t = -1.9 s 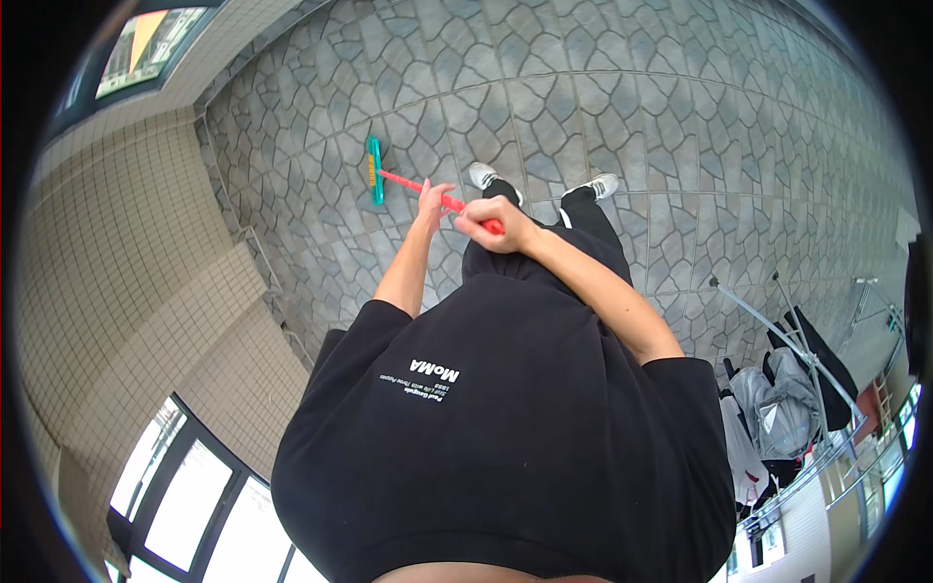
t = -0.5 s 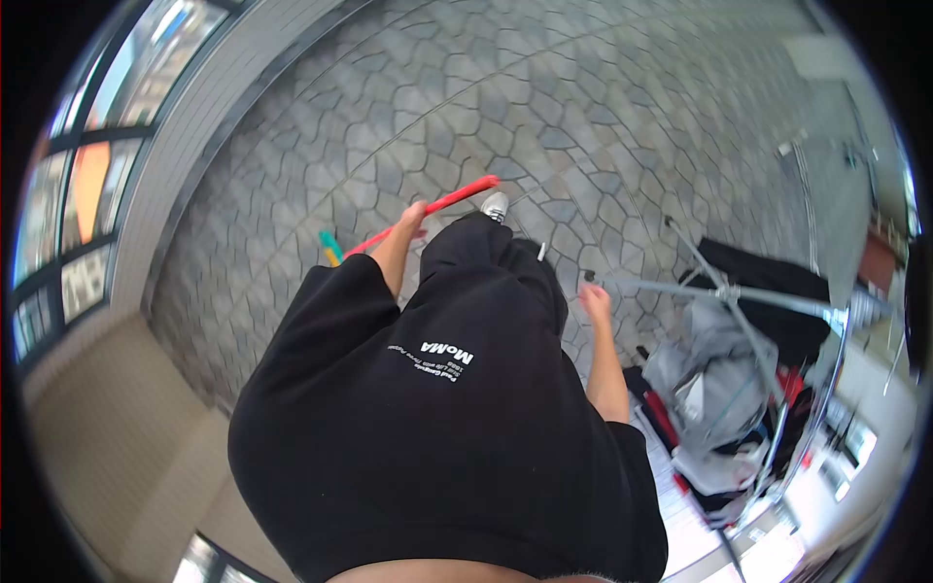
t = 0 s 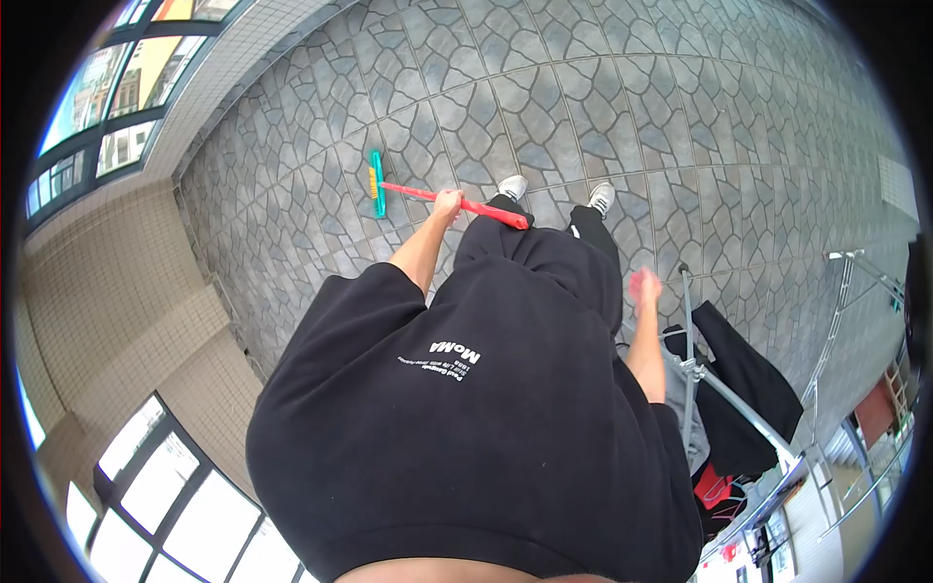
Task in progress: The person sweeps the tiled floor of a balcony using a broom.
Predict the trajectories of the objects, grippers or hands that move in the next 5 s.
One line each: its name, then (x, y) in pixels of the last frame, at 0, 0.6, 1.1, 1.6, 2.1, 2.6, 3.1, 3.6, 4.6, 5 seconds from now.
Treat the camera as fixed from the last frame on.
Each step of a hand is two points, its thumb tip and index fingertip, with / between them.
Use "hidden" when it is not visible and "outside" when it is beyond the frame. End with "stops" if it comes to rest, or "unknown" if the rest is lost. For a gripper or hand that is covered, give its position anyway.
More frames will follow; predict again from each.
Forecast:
red-handled broom with green head: (429, 195) (460, 186) (453, 185) (651, 126) (576, 104) (646, 128) (556, 171) (613, 141) (352, 164) (194, 218)
left hand: (463, 192)/(463, 194) (502, 178)/(496, 174) (499, 168)/(483, 163) (692, 117)/(675, 112) (613, 85)/(584, 96) (684, 111)/(668, 117) (577, 151)/(572, 150) (609, 114)/(613, 113) (495, 290)/(502, 290) (353, 255)/(358, 255)
right hand: (640, 264)/(639, 267) (561, 210)/(547, 172) (524, 208)/(533, 209) (764, 142)/(769, 150) (682, 102)/(688, 120) (764, 103)/(778, 134) (647, 174)/(662, 182) (669, 62)/(698, 94) (262, 95)/(281, 96) (164, 183)/(176, 182)

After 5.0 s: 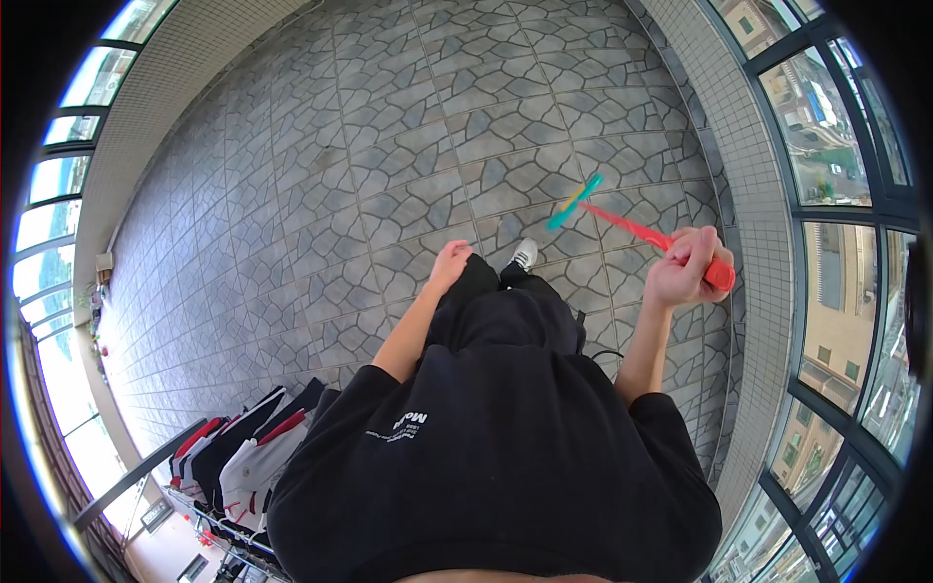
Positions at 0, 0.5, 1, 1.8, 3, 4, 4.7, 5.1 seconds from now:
red-handled broom with green head: (627, 224) (585, 141) (611, 185) (510, 152) (524, 409) (545, 427) (565, 479) (571, 548)
left hand: (469, 246)/(465, 242) (458, 244)/(454, 244) (480, 237)/(475, 233) (523, 182)/(528, 179) (510, 395)/(522, 395) (526, 380)/(533, 387) (545, 442)/(559, 426) (551, 523)/(561, 520)
right hand: (707, 224)/(693, 248) (611, 177)/(602, 191) (653, 245)/(633, 258) (407, 113)/(436, 144) (469, 499)/(467, 507) (531, 502)/(525, 497) (550, 548)/(549, 543) outside

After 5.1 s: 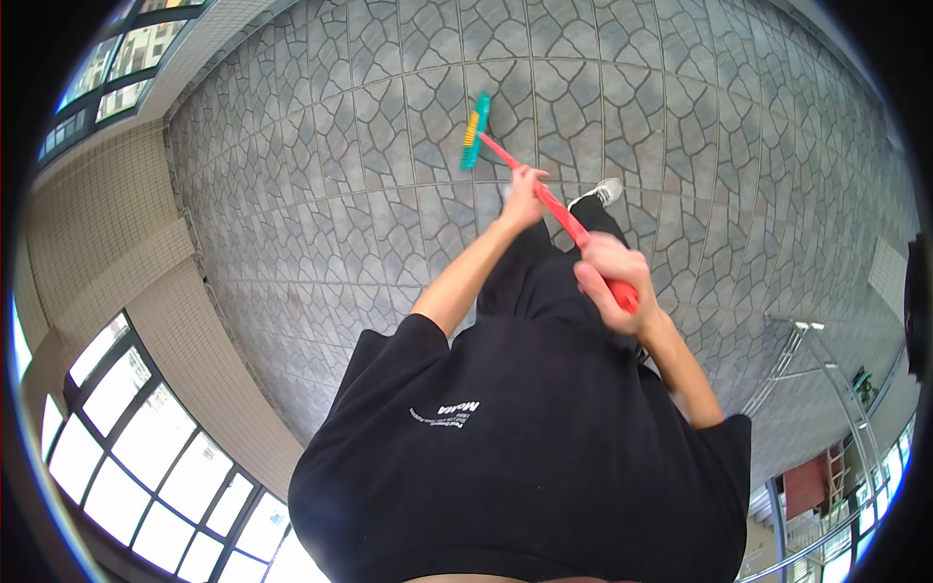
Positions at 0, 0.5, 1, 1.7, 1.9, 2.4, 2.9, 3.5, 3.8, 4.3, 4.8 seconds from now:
red-handled broom with green head: (522, 172) (546, 217) (507, 221) (731, 217) (746, 217) (685, 164) (743, 221) (575, 267) (496, 305) (390, 293) (171, 275)
left hand: (548, 192)/(545, 174) (596, 211)/(585, 206) (532, 214)/(513, 198) (734, 211)/(716, 197) (740, 204)/(723, 192) (692, 184)/(674, 152) (747, 211)/(738, 205) (605, 221)/(588, 218) (540, 252)/(526, 255) (449, 253)/(445, 258) (257, 229)/(255, 243)
right hand: (583, 269)/(601, 285) (678, 368)/(664, 367) (569, 298)/(584, 311) (821, 308)/(825, 322) (848, 320)/(845, 331) (774, 240)/(766, 253) (841, 302)/(832, 328) (725, 403)/(723, 384) (535, 422)/(569, 399) (319, 335)/(331, 319) (166, 250)/(176, 239)

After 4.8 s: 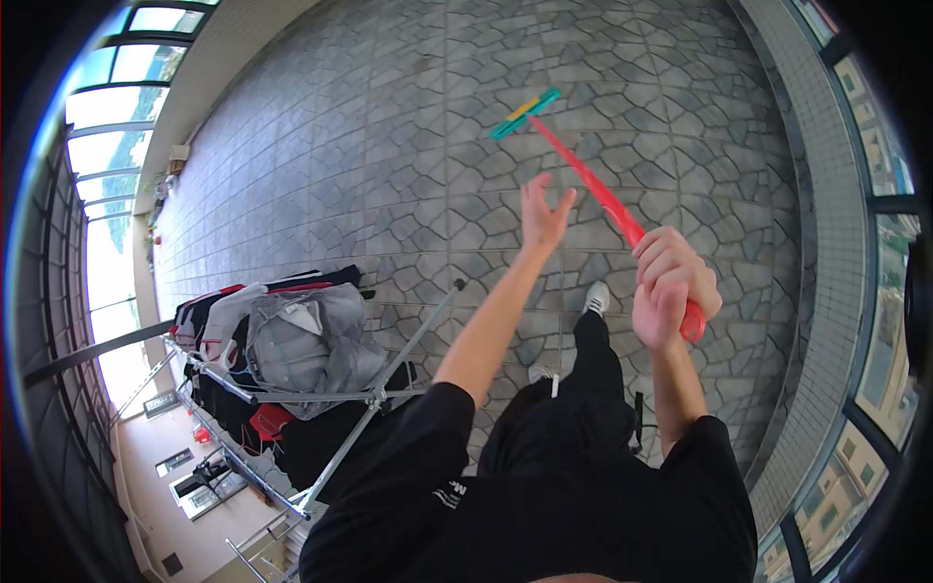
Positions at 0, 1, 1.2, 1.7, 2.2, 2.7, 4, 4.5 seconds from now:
red-handled broom with green head: (580, 169) (555, 192) (550, 207) (570, 287) (540, 323) (541, 311) (539, 321) (555, 282)
left hand: (571, 194)/(548, 177) (507, 373)/(506, 369) (512, 368)/(510, 358) (477, 461)/(480, 462) (507, 470)/(511, 466) (487, 444)/(492, 440) (510, 451)/(513, 448) (506, 451)/(509, 448)
right hand: (660, 280)/(661, 293) (575, 265)/(594, 257) (570, 279)/(587, 270) (590, 353)/(602, 347) (542, 359)/(558, 359) (546, 329)/(548, 339) (550, 347)/(552, 351) (546, 334)/(546, 340)

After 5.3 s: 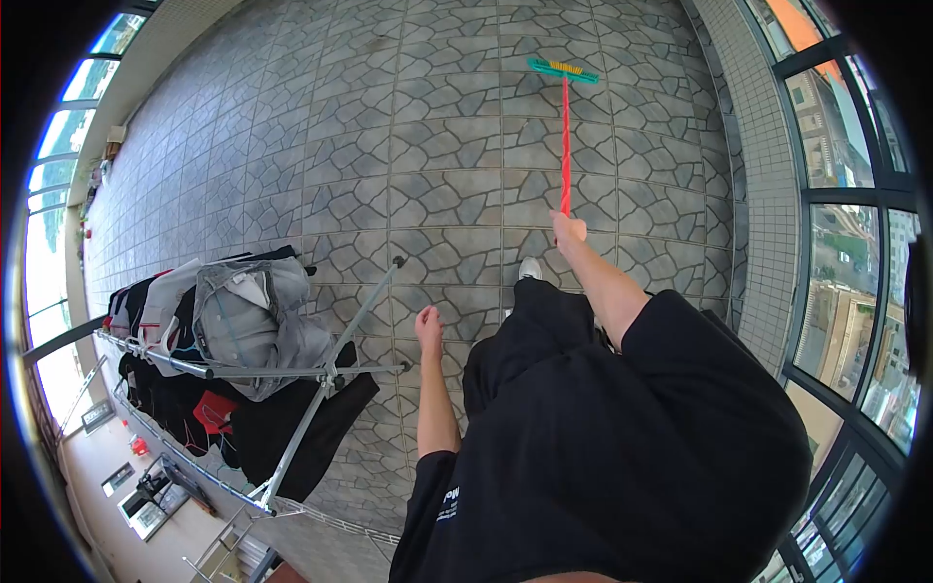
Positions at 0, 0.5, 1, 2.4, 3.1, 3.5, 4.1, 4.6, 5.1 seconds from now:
red-handled broom with green head: (566, 143) (593, 164) (584, 254) (599, 238) (526, 192) (536, 288) (483, 404) (469, 477) (513, 520)
left hand: (433, 307)/(432, 305) (475, 336)/(469, 333) (422, 352)/(419, 344) (431, 374)/(428, 370) (425, 322)/(424, 315) (478, 299)/(491, 266) (480, 380)/(494, 361) (461, 440)/(473, 427) (507, 488)/(508, 477)
right hand: (552, 212)/(557, 227) (582, 237)/(586, 250) (569, 337)/(570, 347) (618, 362)/(621, 373) (515, 265)/(507, 283) (520, 378)/(519, 381) (442, 473)/(437, 477) (450, 538)/(439, 536) (501, 568)/(496, 572)

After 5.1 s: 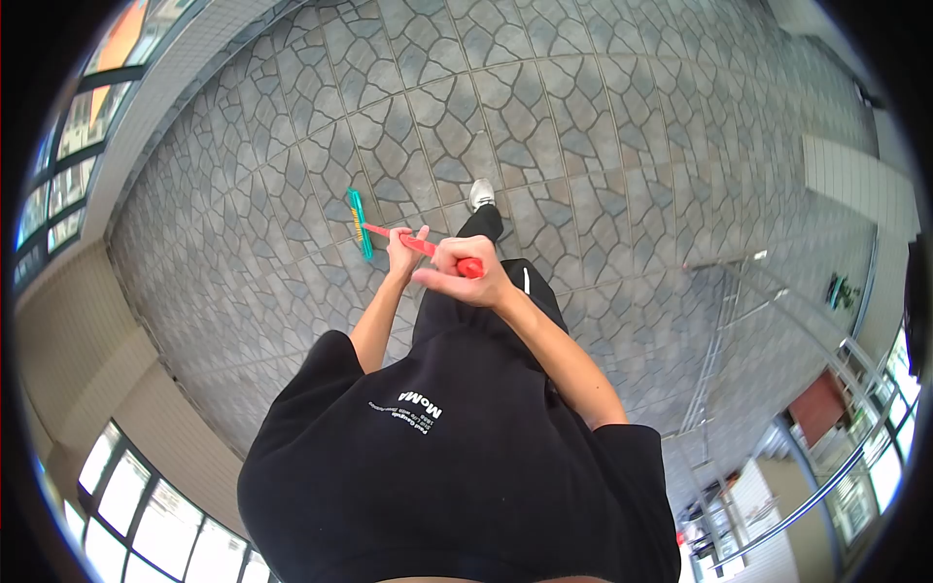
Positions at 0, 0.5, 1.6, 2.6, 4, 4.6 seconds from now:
red-handled broom with green head: (402, 238) (505, 166) (611, 147) (577, 187) (443, 201) (559, 188)
left hand: (424, 227)/(407, 231) (526, 168)/(504, 169) (607, 154)/(584, 149) (574, 175)/(558, 178) (510, 351)/(512, 353) (542, 209)/(538, 169)
right hand: (428, 277)/(461, 277) (610, 202)/(623, 219) (730, 193)/(730, 204) (694, 208)/(704, 220) (510, 233)/(527, 236) (629, 239)/(642, 248)

